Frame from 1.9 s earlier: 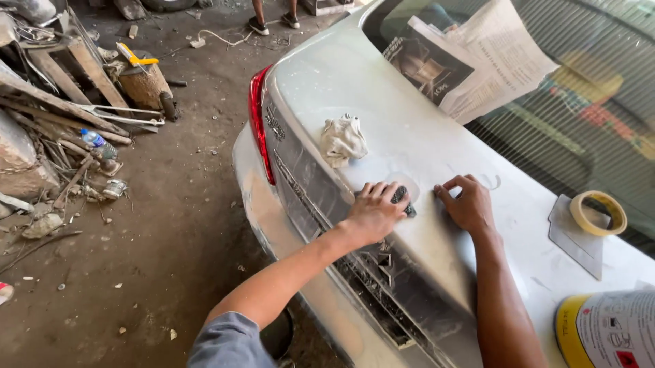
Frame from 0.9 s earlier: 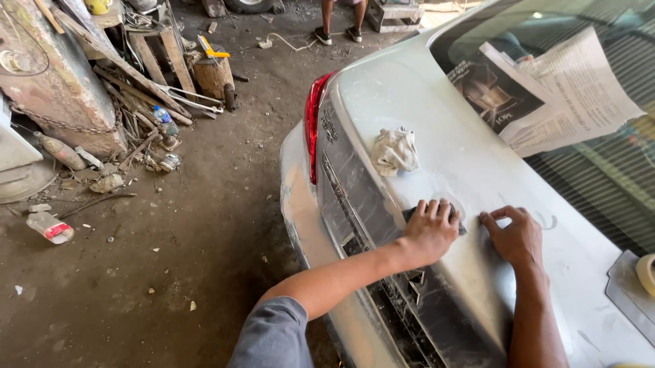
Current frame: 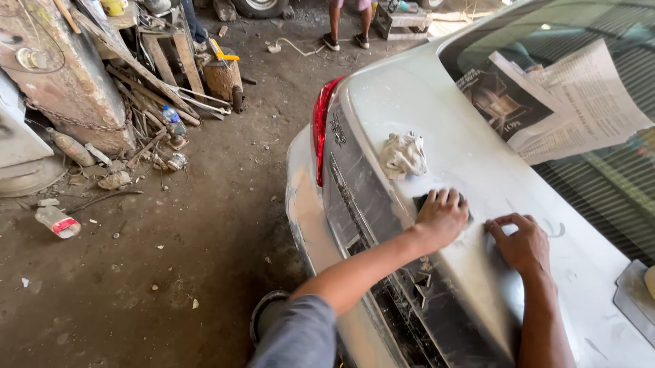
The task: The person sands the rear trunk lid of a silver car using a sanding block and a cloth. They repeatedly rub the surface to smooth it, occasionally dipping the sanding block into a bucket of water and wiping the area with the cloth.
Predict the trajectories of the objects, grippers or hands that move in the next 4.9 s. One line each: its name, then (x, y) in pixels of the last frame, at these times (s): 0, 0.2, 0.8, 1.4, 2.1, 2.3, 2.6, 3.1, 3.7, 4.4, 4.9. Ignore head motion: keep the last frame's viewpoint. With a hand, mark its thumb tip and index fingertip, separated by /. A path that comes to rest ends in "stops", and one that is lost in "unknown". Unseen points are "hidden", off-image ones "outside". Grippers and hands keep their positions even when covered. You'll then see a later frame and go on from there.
black sanding block: (442, 209) (440, 214) (451, 228) (456, 219) (458, 224) (465, 220) (443, 199) (452, 230) (450, 221) (435, 220) (430, 205)
left hand: (457, 222)/(461, 205) (445, 223)/(462, 206) (462, 231)/(470, 211) (458, 224)/(468, 201) (461, 226)/(475, 207) (475, 219)/(468, 201) (469, 209)/(462, 194) (465, 238)/(472, 218) (465, 231)/(462, 210) (442, 224)/(446, 207) (441, 220)/(446, 201)
right hand: (488, 224)/(497, 225) (489, 225)/(496, 226) (489, 223)/(496, 224) (487, 220)/(495, 222) (491, 217)/(497, 218) (493, 216)/(500, 218) (504, 210)/(507, 217) (509, 204)/(503, 217) (506, 203)/(502, 217) (498, 206)/(499, 218) (495, 207)/(498, 217)

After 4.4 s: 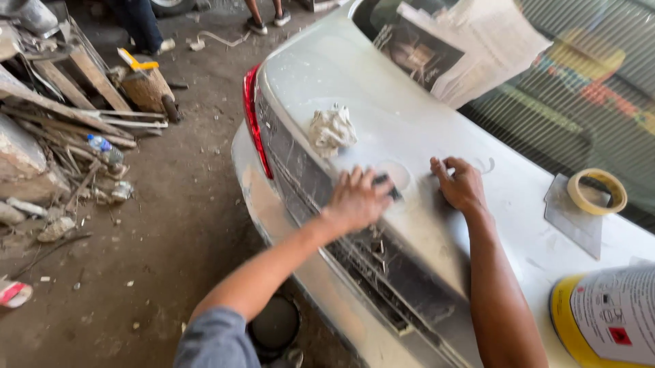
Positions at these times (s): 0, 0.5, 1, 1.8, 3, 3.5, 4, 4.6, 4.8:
black sanding block: (377, 187) (370, 173) (372, 158) (378, 160) (420, 198) (420, 167) (464, 158) (456, 162) (453, 163)
left hand: (383, 190)/(386, 171) (383, 185)/(385, 165) (397, 178)/(389, 156) (401, 178)/(395, 156) (429, 204)/(414, 186) (436, 169)/(417, 160) (427, 192)/(409, 159) (422, 190)/(408, 156) (420, 176)/(399, 142)
right hand: (432, 158)/(438, 169) (431, 160)/(437, 168) (430, 162)/(438, 170) (435, 159)/(439, 169) (432, 160)/(439, 168) (436, 160)/(434, 169) (472, 146)/(473, 138) (470, 155)/(475, 140) (469, 157)/(470, 141)

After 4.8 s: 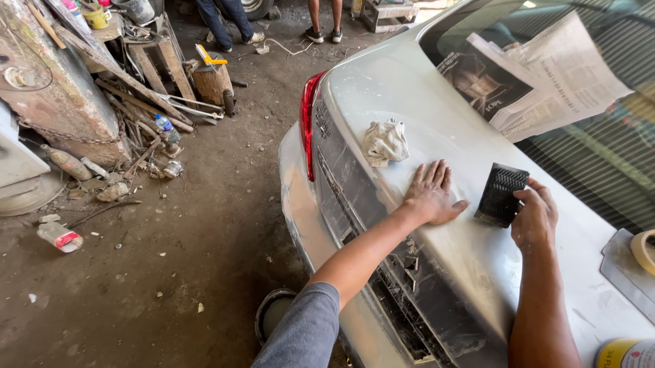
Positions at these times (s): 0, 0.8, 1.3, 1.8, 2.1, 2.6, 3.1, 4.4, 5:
black sanding block: (501, 195) (512, 203) (487, 199) (466, 231) (465, 228) (470, 231) (470, 220) (458, 222) (471, 219)
left hand: (467, 202)/(449, 166) (471, 220)/(458, 183) (464, 258)/(464, 219) (433, 211)/(440, 191) (439, 211)/(448, 195) (434, 211)/(442, 197) stops
right hand: (520, 193)/(522, 177) (510, 182)/(527, 183) (469, 205)/(495, 190) (459, 235)/(468, 215) (461, 231)/(475, 215) (451, 238)/(464, 219) (458, 227)/(470, 215) (449, 224)/(463, 213) (451, 227)/(464, 216)

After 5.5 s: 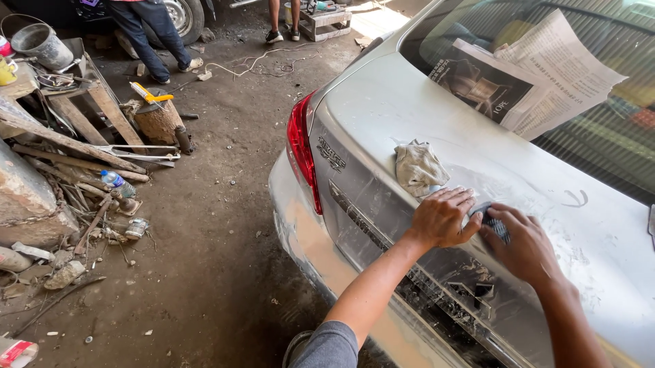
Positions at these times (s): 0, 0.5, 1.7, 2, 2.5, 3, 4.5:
black sanding block: (491, 223) (517, 213) (498, 216) (491, 221) (515, 212) (509, 230) (517, 234)
right hand: (490, 227)/(497, 211) (504, 222)/(511, 206) (497, 225)/(506, 209) (491, 223)/(495, 206) (499, 226)/(498, 210) (500, 231)/(496, 208) (505, 236)/(502, 214)

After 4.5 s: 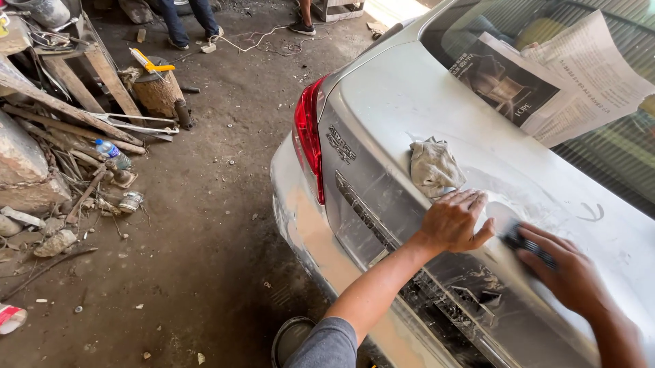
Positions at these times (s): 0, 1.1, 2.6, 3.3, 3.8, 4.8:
black sanding block: (529, 246) (504, 211) (515, 234) (529, 231) stops
right hand: (516, 248)/(515, 225) (500, 225)/(499, 202) (514, 238)/(515, 218) (521, 239)/(528, 220) stops

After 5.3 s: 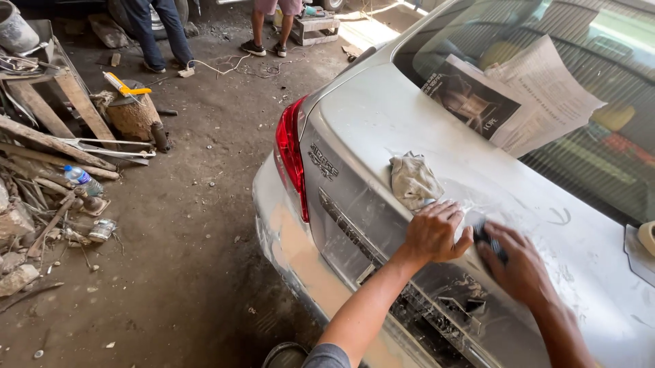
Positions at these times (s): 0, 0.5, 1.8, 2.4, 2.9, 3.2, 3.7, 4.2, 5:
black sanding block: (490, 241) (505, 240) (498, 254) (488, 232) (510, 253) (500, 246) (520, 256) (495, 232) (521, 250)
right hand: (489, 244)/(492, 226) (492, 249)/(493, 230) (493, 257)/(494, 236) (482, 241)/(482, 218) (504, 254)/(504, 231) (497, 249)/(498, 226) (514, 259)/(515, 236) (494, 243)/(493, 222) (511, 255)/(512, 234)

